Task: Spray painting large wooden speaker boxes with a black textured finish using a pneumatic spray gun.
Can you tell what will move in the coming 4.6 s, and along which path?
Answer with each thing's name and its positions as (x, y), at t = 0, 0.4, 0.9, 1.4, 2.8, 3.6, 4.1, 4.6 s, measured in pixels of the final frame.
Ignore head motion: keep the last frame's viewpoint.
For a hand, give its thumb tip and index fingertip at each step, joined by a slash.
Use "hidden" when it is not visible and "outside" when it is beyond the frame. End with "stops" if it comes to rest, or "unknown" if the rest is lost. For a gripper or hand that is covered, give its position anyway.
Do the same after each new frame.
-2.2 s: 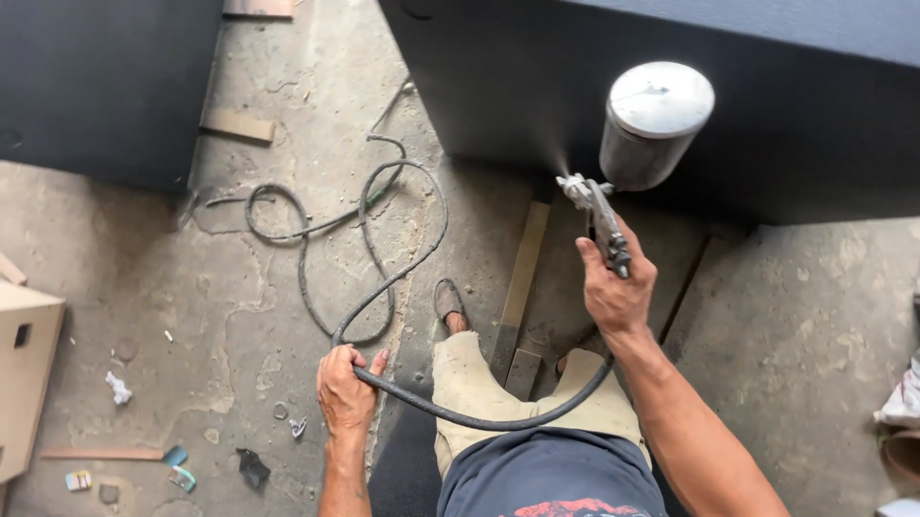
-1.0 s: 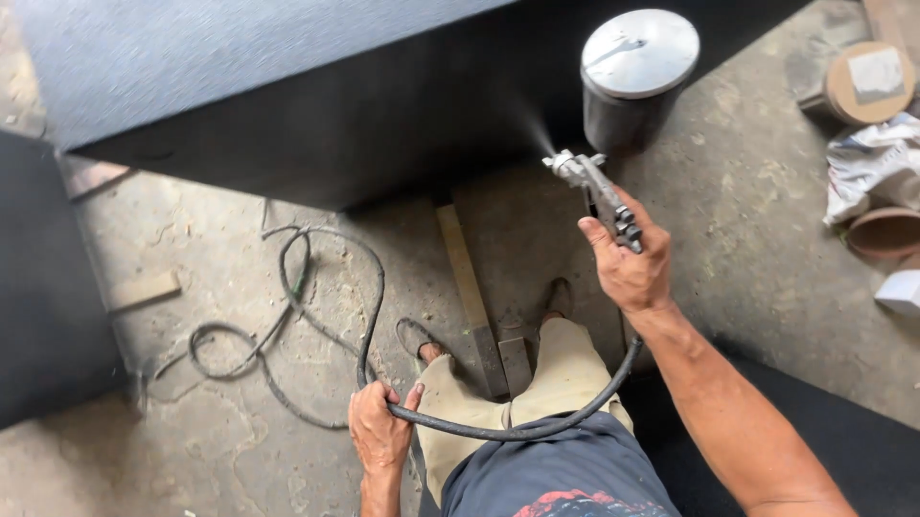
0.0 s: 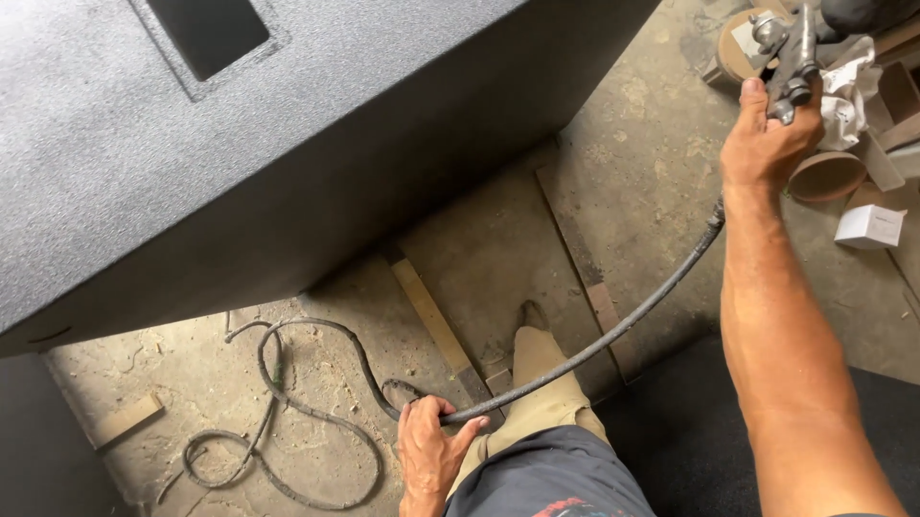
metal spray gun with paint cup: (802, 40) (686, 106) (452, 230) (213, 360) (706, 96) (717, 67) (419, 236) (124, 391)
long black air hose: (428, 419) (385, 453) outside outside (388, 439) (387, 427) outside outside
left hand: (488, 419)/(448, 421) (441, 449)/(404, 449) outside/(328, 510) outside (430, 449)/(404, 439) (426, 427)/(402, 425) outside/(314, 498) outside
right hand: (754, 82)/(803, 75) (654, 164)/(676, 145) (461, 296)/(472, 266) (255, 418)/(241, 372) (661, 153)/(680, 143) (675, 132)/(695, 123) (432, 309)/(441, 273) (180, 448)/(161, 401)

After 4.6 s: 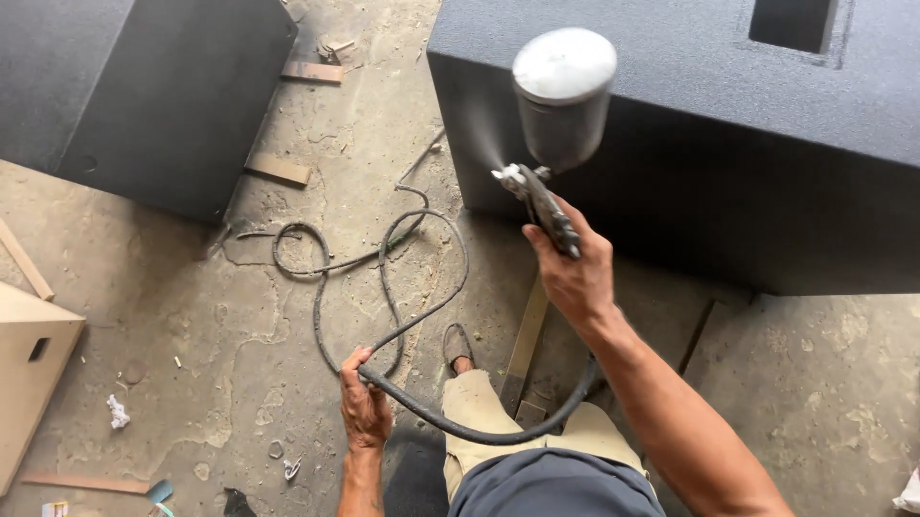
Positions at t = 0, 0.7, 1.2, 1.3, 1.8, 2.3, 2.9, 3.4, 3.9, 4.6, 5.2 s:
metal spray gun with paint cup: (546, 167) (775, 237) outside outside outside outside (618, 131) (631, 134) outside outside (526, 188)
long black air hose: (359, 371) (463, 365) (545, 387) (555, 390) (613, 395) (521, 372) (360, 389) (372, 395) (512, 395) (466, 369) (320, 416)
left hand: (376, 385)/(369, 354) (482, 390)/(474, 373) (583, 427)/(549, 398) (598, 430)/(562, 402) (654, 436)/(628, 411) (557, 394)/(530, 383) (381, 394)/(368, 398) (388, 405)/(379, 405) (538, 413)/(514, 403) (497, 378)/(468, 380) (339, 406)/(325, 426)
right hand: (526, 232)/(546, 194) (735, 296)/(761, 277) outside outside outside outside (592, 201)/(614, 170) (608, 205)/(622, 168) outside (863, 362)/(871, 382) (516, 252)/(531, 212)

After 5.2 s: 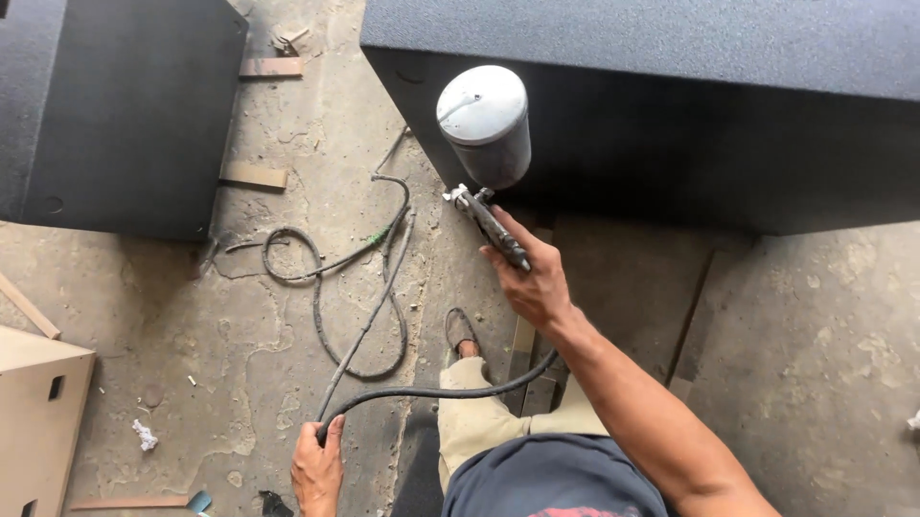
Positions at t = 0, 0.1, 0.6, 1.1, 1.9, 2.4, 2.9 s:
metal spray gun with paint cup: (486, 184) (516, 195) (712, 264) (410, 199) (193, 58) outside outside
long black air hose: (322, 431) (333, 436) (388, 419) (188, 443) outside outside outside
left hand: (338, 420)/(329, 439) (352, 423)/(342, 444) (413, 413)/(393, 423) (204, 425)/(201, 448) outside outside outside
right hand: (485, 252)/(495, 208) (509, 262)/(524, 219) (672, 301)/(704, 291) (390, 257)/(406, 230) (187, 115)/(184, 107) outside outside

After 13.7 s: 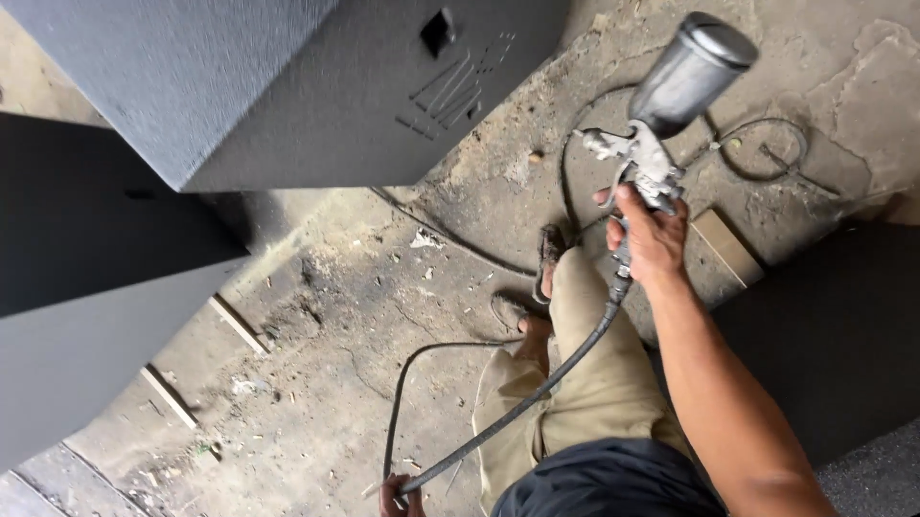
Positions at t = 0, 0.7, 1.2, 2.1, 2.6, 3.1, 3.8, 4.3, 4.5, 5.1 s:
metal spray gun with paint cup: (650, 132) (575, 142) (527, 120) (516, 113) (515, 127) (517, 137) (492, 188) (468, 193) (499, 170) (588, 107)
long black air hose: (400, 490) (409, 375) (428, 298) (428, 329) (410, 327) (393, 325) (399, 294) (400, 291) (406, 279) (447, 260)
left hand: (414, 480)/(408, 482) (423, 359)/(413, 359) (441, 287)/(428, 285) (442, 314)/(425, 316) unknown
right hand: (620, 184)/(615, 181) (566, 177)/(563, 182) (526, 152)/(521, 155) (517, 153)/(532, 141) (509, 165)/(509, 167) (497, 173)/(519, 161) (495, 222)/(503, 219) (479, 223)/(478, 205) (502, 204)/(511, 188) (577, 138)/(586, 128)

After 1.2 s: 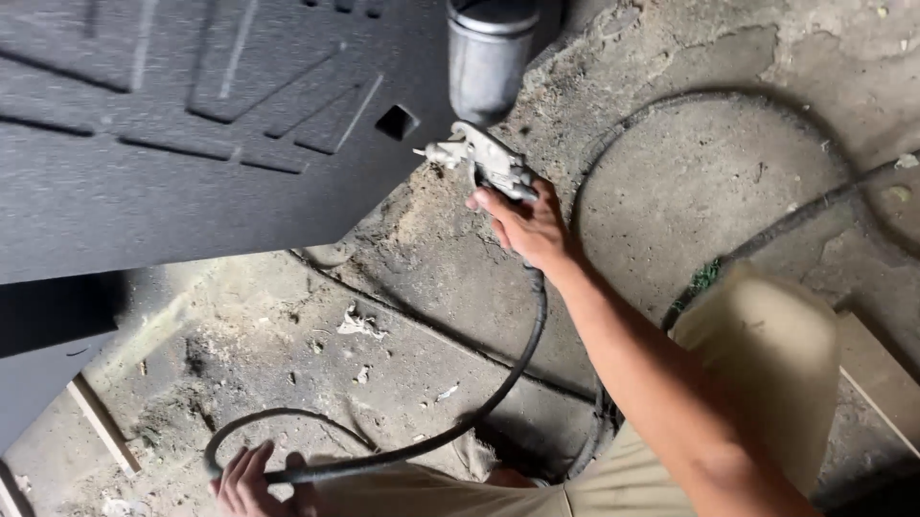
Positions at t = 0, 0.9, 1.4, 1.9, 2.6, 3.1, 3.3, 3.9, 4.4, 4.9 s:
metal spray gun with paint cup: (483, 126) (474, 117) (460, 139) (475, 161) (428, 251) (390, 257) (446, 218) (610, 100) (548, 146) (368, 282)
long black air hose: (256, 478) outside outside outside (239, 440) (237, 437) (247, 416) (327, 386) (287, 402) (233, 435)
left hand: (294, 449)/(268, 443) (299, 501)/(261, 506) unknown
right hand: (479, 189)/(477, 194) (470, 189)/(509, 170) (447, 212)/(454, 216) (439, 224)/(484, 205) (432, 312)/(451, 306) (409, 309)/(410, 278) (449, 279)/(470, 251) (586, 163)/(607, 145) (522, 213)/(556, 198) (399, 346)/(397, 315)

